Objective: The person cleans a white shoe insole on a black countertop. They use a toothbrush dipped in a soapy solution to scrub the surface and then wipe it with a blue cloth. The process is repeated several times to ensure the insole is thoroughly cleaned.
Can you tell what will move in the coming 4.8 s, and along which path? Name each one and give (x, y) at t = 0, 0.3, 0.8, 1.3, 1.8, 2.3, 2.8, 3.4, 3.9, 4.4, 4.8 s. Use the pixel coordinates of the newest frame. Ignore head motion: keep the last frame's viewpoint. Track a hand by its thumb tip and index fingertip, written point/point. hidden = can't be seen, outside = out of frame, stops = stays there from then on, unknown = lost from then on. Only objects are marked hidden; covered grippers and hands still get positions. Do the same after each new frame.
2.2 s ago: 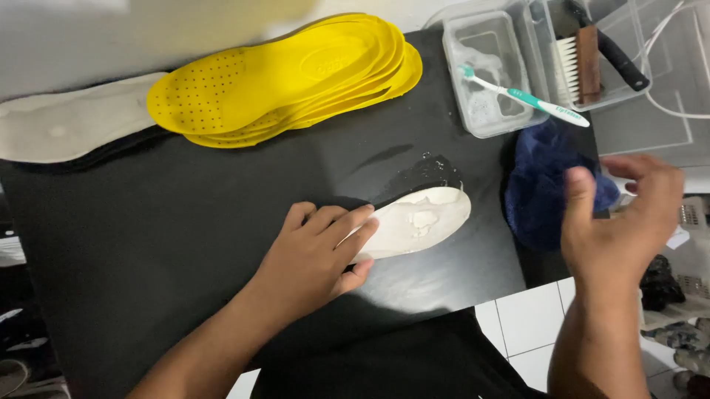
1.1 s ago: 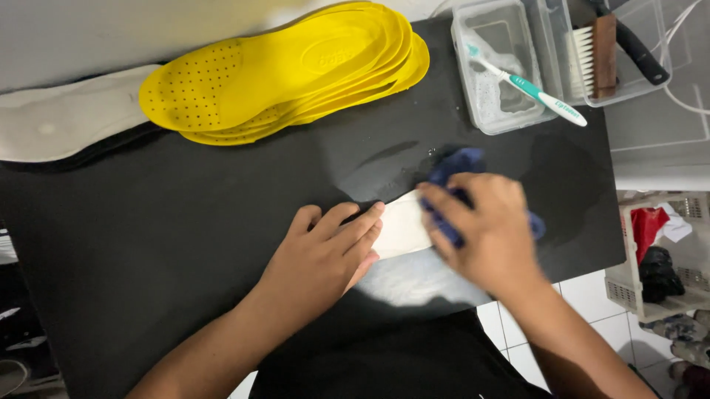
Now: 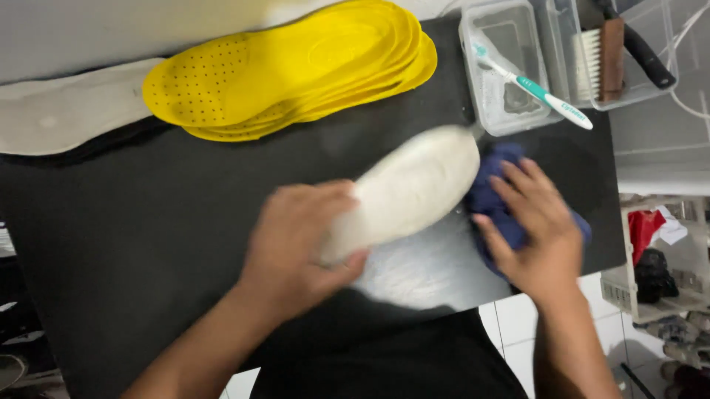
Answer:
small white insole: (394, 197) (374, 180) (382, 187) (391, 190) (378, 178) (384, 186) (396, 200) (400, 210) (401, 225) stops
blue cloth: (516, 208) (421, 235) (494, 211) (598, 214) (383, 271) (491, 218) (590, 196) (578, 205) (533, 215) stops
white and teal toothbrush: (531, 88) (531, 88) (531, 88) (531, 88) (531, 88) (531, 88) (531, 88) (531, 88) (527, 83) (557, 115) (548, 160)
left hand: (365, 253)/(356, 204) (345, 235)/(322, 194) (356, 235)/(335, 196) (360, 238)/(343, 196) (348, 234)/(324, 190) (354, 235)/(335, 195) (371, 238)/(364, 194) (396, 266)/(378, 215) (378, 254)/(374, 234) (383, 285)/(382, 224) (385, 284)/(381, 225)
right hand: (479, 218)/(492, 181) (340, 267)/(346, 216) (445, 246)/(444, 204) (559, 223)/(574, 194) (327, 329)/(323, 283) (428, 232)/(428, 196) (538, 202)/(545, 167) (508, 223)/(547, 178) (537, 95)/(535, 71) (569, 133)/(572, 112) (550, 163)/(548, 147)

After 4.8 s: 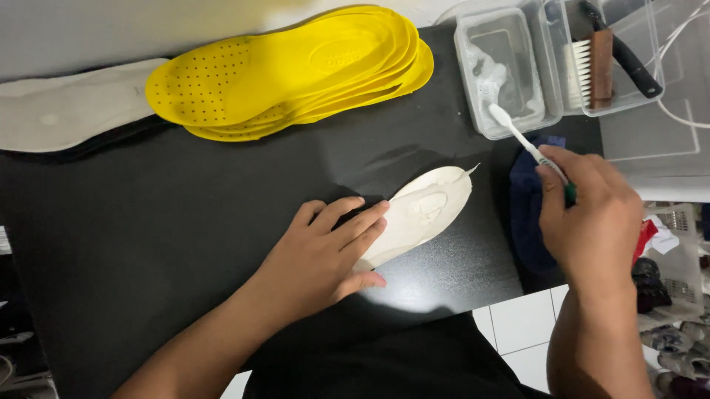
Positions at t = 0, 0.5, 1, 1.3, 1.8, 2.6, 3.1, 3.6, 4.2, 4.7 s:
small white insole: (401, 224) (400, 224) (401, 223) (397, 228) (376, 220) (390, 228) (388, 246) (388, 231) (397, 208) (392, 200)
white and teal toothbrush: (544, 162) (544, 160) (564, 154) (557, 163) (541, 157) (541, 125) (531, 123) (531, 142) (526, 129) (503, 189)
left hand: (384, 284)/(380, 224) (379, 276)/(382, 224) (377, 280)/(383, 223) (366, 269)/(378, 233) (352, 230)/(360, 197) (381, 265)/(368, 238) (351, 244)/(377, 236) (380, 251)/(361, 221) (367, 249)/(362, 210) (368, 242)/(357, 206)
right hand: (546, 166)/(544, 150) (558, 169)/(550, 153) (586, 168)/(573, 157) (572, 178)/(566, 165) (553, 168)/(552, 159) (549, 133)/(558, 129) (537, 128)/(536, 119) (548, 152)/(540, 139) (540, 136)/(534, 123) (516, 201)/(514, 190)

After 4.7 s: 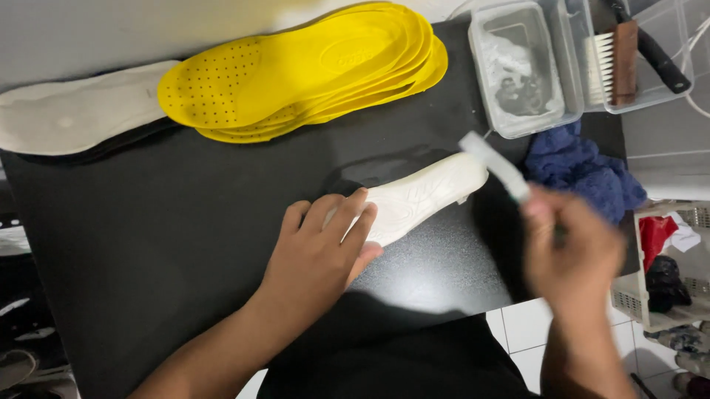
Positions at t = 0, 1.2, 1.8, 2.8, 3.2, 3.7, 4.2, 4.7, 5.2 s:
small white insole: (405, 203) (402, 201) (403, 205) (401, 206) (393, 213) (386, 211) (387, 211) (393, 214) (395, 214)
white and teal toothbrush: (519, 192) (433, 238) (449, 253) (542, 123) (561, 154) (458, 228) (455, 231) (459, 245) (477, 247)
left hand: (380, 244)/(369, 209) (380, 245)/(370, 212) (382, 247)/(369, 210) (394, 259)/(389, 210) (398, 238)/(403, 209) (403, 239)/(402, 211) (401, 238)/(400, 213) (378, 228)/(403, 199) (375, 227)/(405, 200)
right hand: (534, 204)/(531, 193) (440, 257)/(433, 234) (464, 275)/(455, 264) (548, 132)/(546, 113) (578, 162)/(572, 149) (468, 248)/(454, 221) (472, 255)/(462, 270) (478, 267)/(464, 245) (490, 262)/(480, 242)

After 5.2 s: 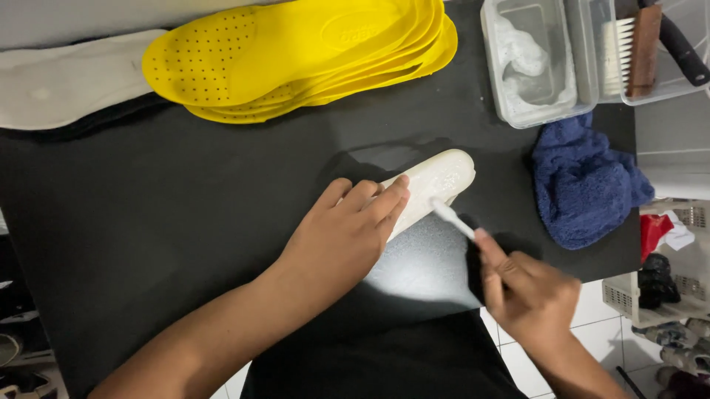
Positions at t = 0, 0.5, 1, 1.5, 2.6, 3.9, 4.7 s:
white and teal toothbrush: (478, 241) (497, 220) (500, 217) (498, 220) (499, 199) (483, 192) (459, 200)
left hand: (373, 217)/(406, 190) (375, 215)/(403, 190) (376, 217)/(407, 190) (378, 225)/(426, 195) (401, 245)/(452, 184) (389, 239)/(402, 216) (385, 229)/(395, 214)
right hand: (491, 256)/(482, 235) (510, 235)/(502, 215) (510, 231)/(505, 212) (507, 242)/(504, 219) (507, 216)/(506, 195) (495, 209)/(485, 190) (475, 223)/(466, 221)

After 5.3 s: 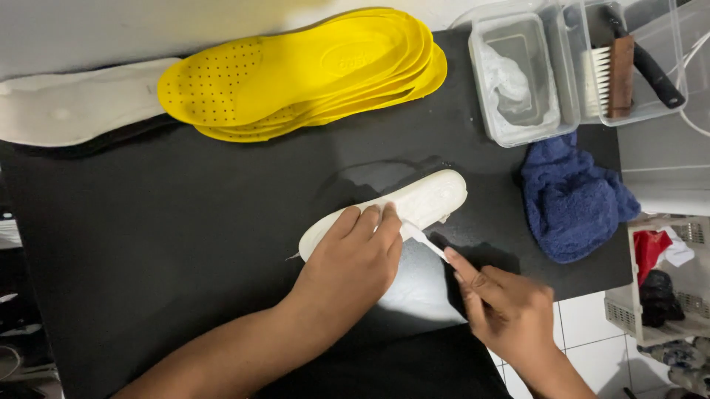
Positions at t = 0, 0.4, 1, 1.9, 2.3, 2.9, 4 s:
white and teal toothbrush: (449, 259) (492, 241) (491, 209) (446, 220) (478, 224) (451, 258) (490, 231)
left hand: (384, 239)/(392, 227) (386, 239)/(391, 234) (381, 248)/(431, 217) (398, 252)/(415, 221) (391, 238)/(404, 216) (390, 237)/(404, 218) (422, 222)/(426, 219)
right hand: (466, 275)/(452, 252) (499, 259)/(492, 239) (499, 223)/(494, 201) (457, 241)/(458, 264) (483, 234)/(480, 215) (465, 279)/(455, 253) (500, 250)/(498, 228)

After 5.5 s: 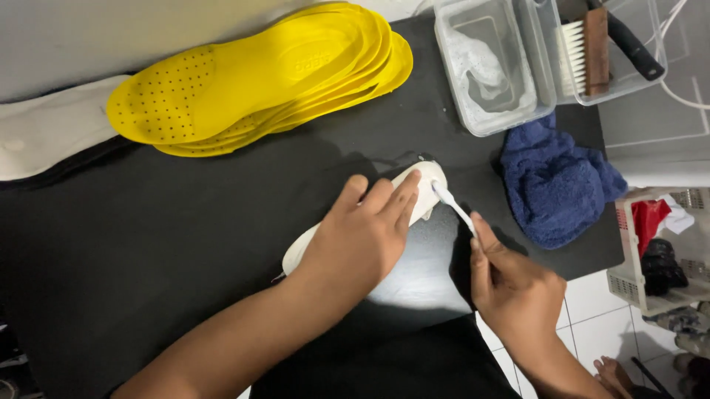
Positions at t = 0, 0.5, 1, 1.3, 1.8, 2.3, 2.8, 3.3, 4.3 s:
white and teal toothbrush: (473, 227) (472, 203) (449, 204) (447, 204) (409, 233) (449, 225) (451, 248) (450, 247) (411, 230)
left hand: (392, 214)/(416, 189) (393, 211)/(407, 197) (374, 229)/(386, 207) (374, 228)/(382, 200) (379, 228)/(368, 210) (379, 230)/(365, 214) (375, 229)/(363, 212) (350, 229)/(378, 216) (375, 241)/(378, 217)
right hand: (481, 244)/(477, 222) (482, 219)/(475, 195) (458, 219)/(460, 220) (460, 218)/(454, 234) (422, 249)/(409, 220) (457, 241)/(455, 217) (467, 267)/(456, 239) (465, 265)/(455, 242) (437, 245)/(413, 220)

